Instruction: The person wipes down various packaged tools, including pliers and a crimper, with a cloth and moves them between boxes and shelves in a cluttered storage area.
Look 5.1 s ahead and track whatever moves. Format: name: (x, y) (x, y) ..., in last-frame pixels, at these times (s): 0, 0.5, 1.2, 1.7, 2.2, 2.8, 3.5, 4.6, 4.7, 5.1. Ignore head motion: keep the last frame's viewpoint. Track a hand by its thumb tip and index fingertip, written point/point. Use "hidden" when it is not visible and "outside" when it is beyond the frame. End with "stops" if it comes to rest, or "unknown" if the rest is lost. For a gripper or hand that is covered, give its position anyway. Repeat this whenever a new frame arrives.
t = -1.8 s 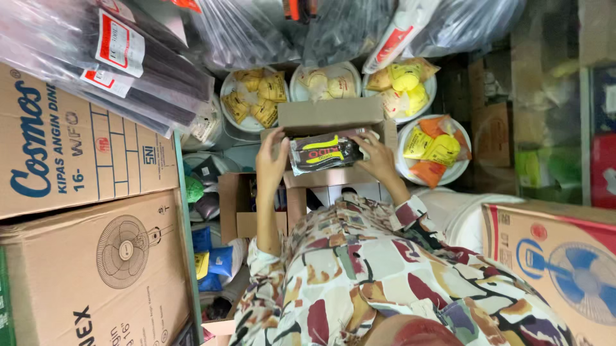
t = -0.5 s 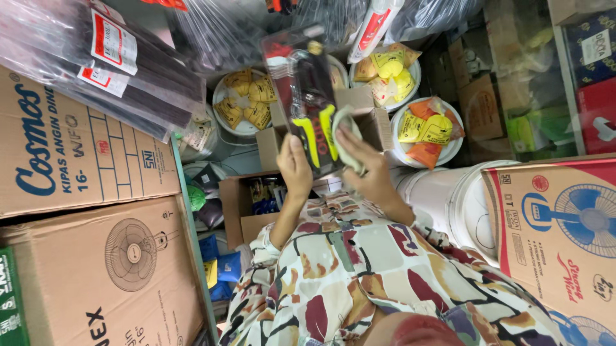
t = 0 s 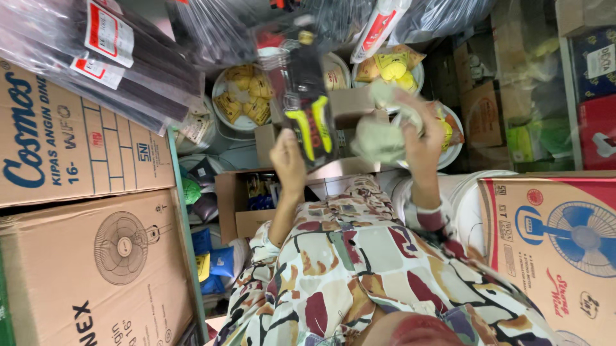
packaged yellow-handled pliers: (298, 91) (315, 51) (364, 45) (309, 30) (353, 46) outside outside outside hidden hidden
pale green cloth: (383, 130) (353, 111) (428, 15) (388, 132) (370, 87) (457, 41) outside outside outside outside
left hand: (290, 134)/(302, 142) (321, 104)/(328, 120) (353, 85)/(359, 99) (301, 76)/(313, 87) (332, 87)/(332, 103) outside outside outside outside outside
right hand: (406, 124)/(402, 100) (351, 142)/(338, 112) (434, 37)/(427, 4) (393, 114)/(377, 103) (366, 114)/(354, 85) (472, 17)/(468, 7) outside outside outside unknown

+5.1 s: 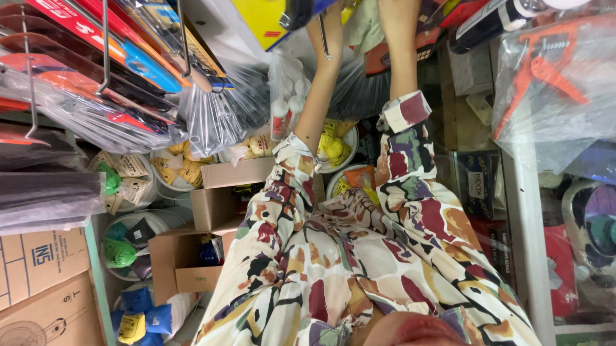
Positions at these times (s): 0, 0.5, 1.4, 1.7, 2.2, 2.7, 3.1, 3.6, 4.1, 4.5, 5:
packaged yellow-handled pliers: hidden hidden (254, 222) (254, 222) (254, 222) (255, 229) (248, 223) (203, 311) (240, 333) (219, 335) outside
pale green cloth: (378, 54) (379, 64) (305, 254) (298, 246) (291, 242) (285, 238) (281, 236) (281, 274) (277, 337) (236, 330) outside
left hand: (336, 10)/(330, 1) (347, 45)/(339, 28) (215, 274)/(224, 269) (203, 288)/(209, 281) (218, 273)/(221, 269) (218, 271)/(221, 268) (203, 277)/(207, 272) (126, 312)/(155, 279) (229, 321)/(250, 309) (217, 335)/(235, 320) (220, 345)/(235, 336)

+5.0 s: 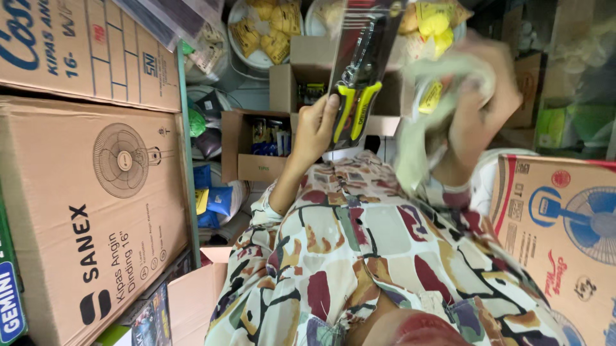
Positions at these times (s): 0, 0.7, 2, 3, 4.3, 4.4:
packaged yellow-handled pliers: (361, 72) (330, 54) (317, 61) (331, 49) (353, 78) (353, 76)
pale green cloth: (428, 111) (334, 127) (369, 69) (362, 108) (391, 83) (378, 76)
left hand: (335, 98)/(343, 105) (306, 80)/(318, 99) (303, 85)/(317, 97) (350, 91)/(329, 51) (323, 83)/(367, 82) (330, 83)/(363, 78)
right hand: (455, 78)/(448, 57) (345, 152)/(327, 122) (378, 104)/(368, 73) (352, 126)/(358, 95) (406, 49)/(405, 17) (381, 56)/(379, 24)

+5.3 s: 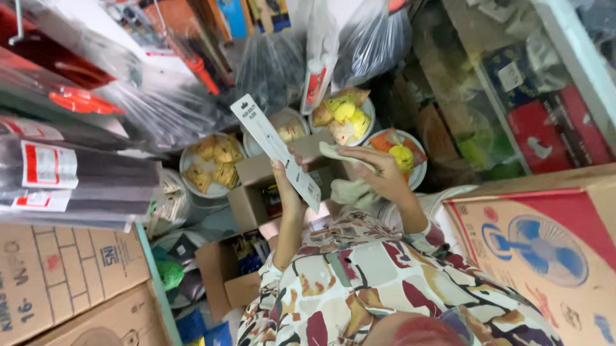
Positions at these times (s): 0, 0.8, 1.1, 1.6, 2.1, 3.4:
packaged yellow-handled pliers: (276, 152) outside outside outside outside hidden
pale green cloth: (352, 178) (420, 51) (426, 31) (417, 22) outside (437, 48)
left hand: (274, 159)/(287, 146) (410, 7)/outside outside outside outside (335, 104)/(338, 94)
right hand: (353, 166)/(343, 153) (440, 14)/(434, 5) outside outside outside (451, 20)/(448, 12)

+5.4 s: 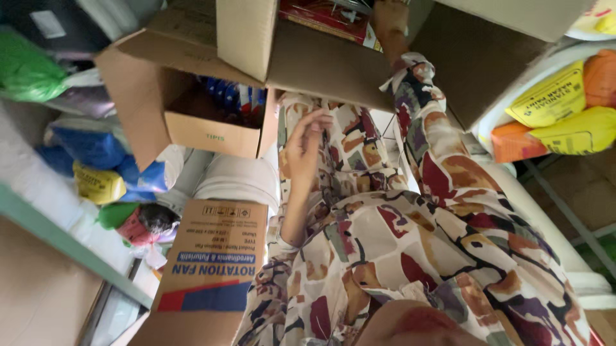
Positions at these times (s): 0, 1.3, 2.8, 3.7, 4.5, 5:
packaged yellow-handled pliers: (337, 6) outside outside outside outside outside
left hand: (316, 123)/(322, 112) outside outside outside outside outside
right hand: (372, 14)/(379, 4) outside unknown

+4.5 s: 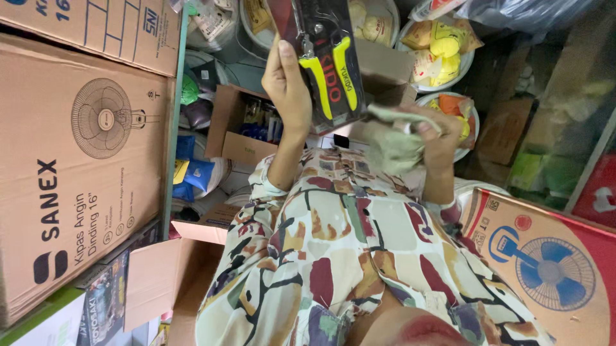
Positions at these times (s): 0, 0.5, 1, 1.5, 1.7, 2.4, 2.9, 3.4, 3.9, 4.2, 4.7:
packaged yellow-handled pliers: (320, 48) (291, 39) (330, 49) (332, 76) (341, 79) (333, 97) (277, 55) (338, 62) outside outside outside
pale green cloth: (397, 139) (360, 157) (348, 111) (372, 118) (351, 96) (323, 106) (342, 168) (382, 30) (452, 78) outside outside
left hand: (284, 46)/(287, 21) (245, 46)/(241, 19) (297, 49)/(309, 34) (337, 54)/(346, 35) (316, 61)/(347, 48) (320, 80)/(350, 66) (252, 36)/(302, 2) (327, 27)/(365, 15) outside outside outside
right hand: (420, 120)/(407, 108) (358, 144)/(350, 131) (348, 135)/(337, 114) (373, 125)/(385, 95) (342, 128)/(344, 102) (326, 116)/(326, 77) (346, 177)/(324, 158) (364, 63)/(368, 16) (446, 69)/(424, 55) outside outside

